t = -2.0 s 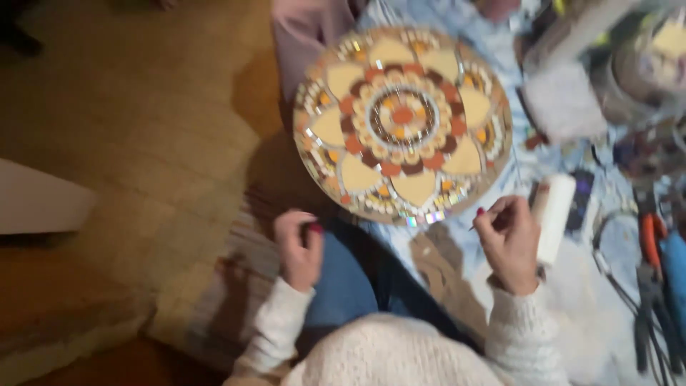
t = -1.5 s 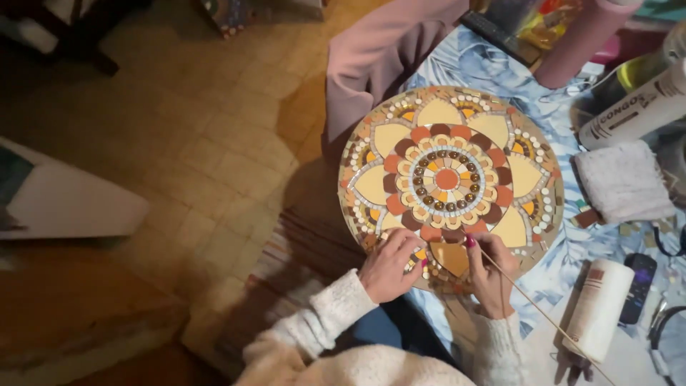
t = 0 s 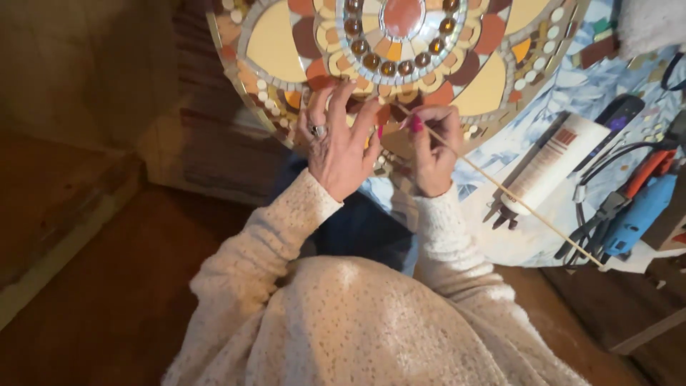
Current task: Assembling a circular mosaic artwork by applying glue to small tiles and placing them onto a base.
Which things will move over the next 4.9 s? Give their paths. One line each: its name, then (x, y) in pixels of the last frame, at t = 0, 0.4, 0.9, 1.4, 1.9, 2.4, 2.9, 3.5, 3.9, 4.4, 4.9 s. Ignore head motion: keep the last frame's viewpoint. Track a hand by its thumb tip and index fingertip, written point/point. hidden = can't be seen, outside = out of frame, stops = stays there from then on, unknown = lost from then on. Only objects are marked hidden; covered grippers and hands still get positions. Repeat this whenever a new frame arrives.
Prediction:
thin wooden skewer: (498, 186) (467, 189) (457, 183) (457, 180) (454, 179) (454, 180) (455, 183) stops
left hand: (377, 129)/(377, 101) (381, 122)/(382, 94) (382, 123)/(384, 92) (381, 127)/(386, 94) (383, 124)/(389, 94) (382, 125)/(389, 97) (382, 127)/(390, 98) stops
right hand: (417, 117)/(416, 114) (407, 112)/(410, 110) (411, 113)/(412, 106) (410, 108)/(411, 100) (410, 111)/(411, 106) (407, 112)/(410, 108) (409, 111)/(413, 109) stops

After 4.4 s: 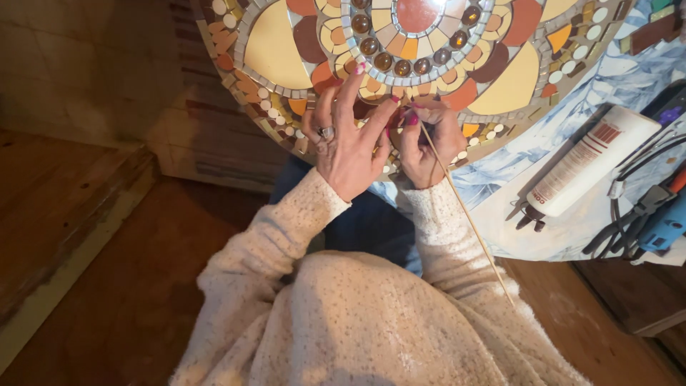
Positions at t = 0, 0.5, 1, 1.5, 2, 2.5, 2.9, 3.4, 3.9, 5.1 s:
thin wooden skewer: (461, 202) (460, 202) (461, 205) (459, 206) (464, 214) (545, 181) (530, 149) (488, 238) stops
small pale yellow tile: hidden hidden hidden hidden hidden hidden hidden (411, 259) (399, 310) (405, 287)
left hand: (382, 134)/(394, 103) (383, 134)/(394, 104) (382, 135)/(393, 105) (380, 137)/(393, 107) (381, 148)/(398, 123) (374, 217)/(386, 197) (364, 240)/(373, 223) (391, 289)/(394, 260) (391, 314)/(406, 304) (394, 289)/(416, 282)
right hand: (413, 118)/(418, 117) (413, 120)/(419, 118) (413, 121)/(418, 119) (412, 123)/(417, 120) (411, 125)/(417, 124) (497, 173)/(473, 165) (489, 170)/(499, 179) (455, 264)/(435, 223) (452, 324)/(436, 268) (508, 254)/(510, 247)

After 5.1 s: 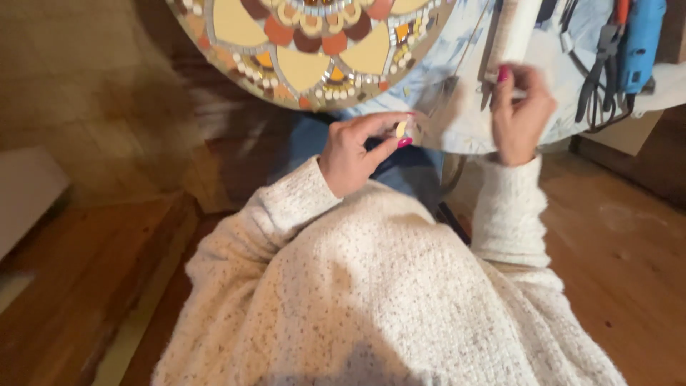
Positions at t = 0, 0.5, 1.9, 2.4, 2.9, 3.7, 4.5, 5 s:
small pale yellow tile: (401, 129) (402, 109) hidden hidden hidden hidden hidden hidden
white glue bottle: (516, 32) (524, 18) hidden hidden hidden hidden hidden hidden
left hand: (393, 140)/(406, 113) (401, 124)/(407, 99) (424, 192)/(437, 163) (419, 190)/(437, 159) (422, 190)/(440, 160) (426, 186)/(445, 157) (423, 185)/(443, 156) (419, 182)/(443, 156)
right hand: (500, 72)/(498, 64) (505, 34)/(539, 18) (460, 154)/(467, 155) (461, 148)/(463, 151) (461, 107)/(466, 113) (471, 163)/(477, 157) (468, 113)/(470, 114) (472, 129)/(477, 125)

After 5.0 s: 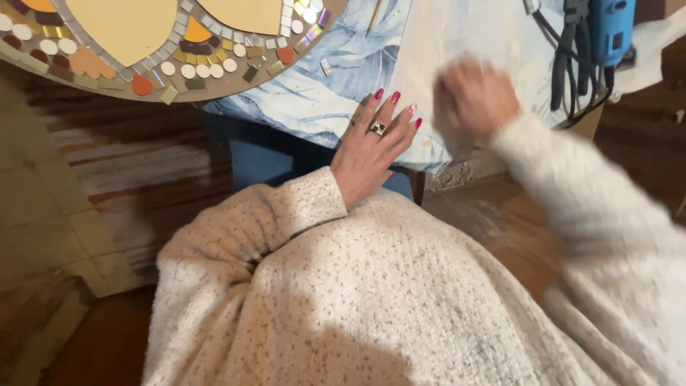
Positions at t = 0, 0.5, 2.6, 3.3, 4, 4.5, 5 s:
left hand: (388, 171)/(415, 121) (404, 174)/(421, 123) (395, 166)/(419, 122) (447, 156)/(458, 114) (441, 147)/(458, 126) (418, 157)/(426, 116) (400, 164)/(414, 116)
right hand: (444, 87)/(450, 81) (504, 152)/(492, 150) (425, 29)/(435, 31) (461, 136)/(455, 150) (449, 135)/(451, 160) (462, 119)/(464, 113) (450, 96)/(447, 97)

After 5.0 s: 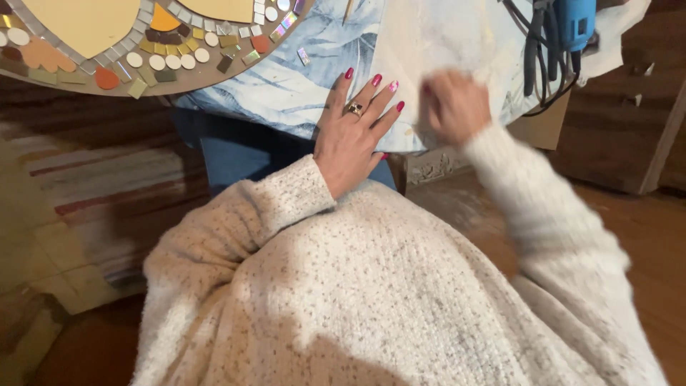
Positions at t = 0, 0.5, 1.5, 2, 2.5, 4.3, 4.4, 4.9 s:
small pale yellow tile: hidden hidden hidden (441, 102) hidden hidden hidden (427, 128)
left hand: (383, 154)/(396, 104) (380, 155)/(394, 105) (381, 154)/(400, 105) (380, 151)/(399, 105) (376, 148)/(397, 106) (387, 158)/(395, 106) (390, 160)/(396, 106) (414, 143)/(433, 104)

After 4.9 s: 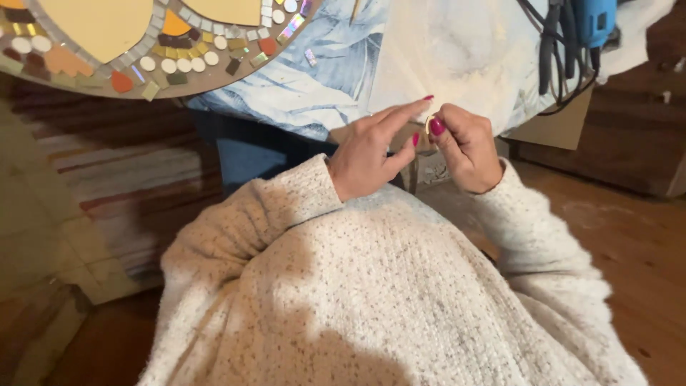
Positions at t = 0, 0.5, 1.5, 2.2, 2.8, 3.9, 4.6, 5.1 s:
small pale yellow tile: (429, 124) (424, 126) hidden (436, 127) (436, 131) (435, 129) (451, 144) (511, 151)
left hand: (413, 139)/(431, 99) (417, 137)/(431, 110) (397, 161)/(399, 107) (416, 136)/(441, 113) (426, 136)/(445, 114) (424, 138)/(442, 120) (440, 147)/(452, 138) (488, 160)/(502, 145)

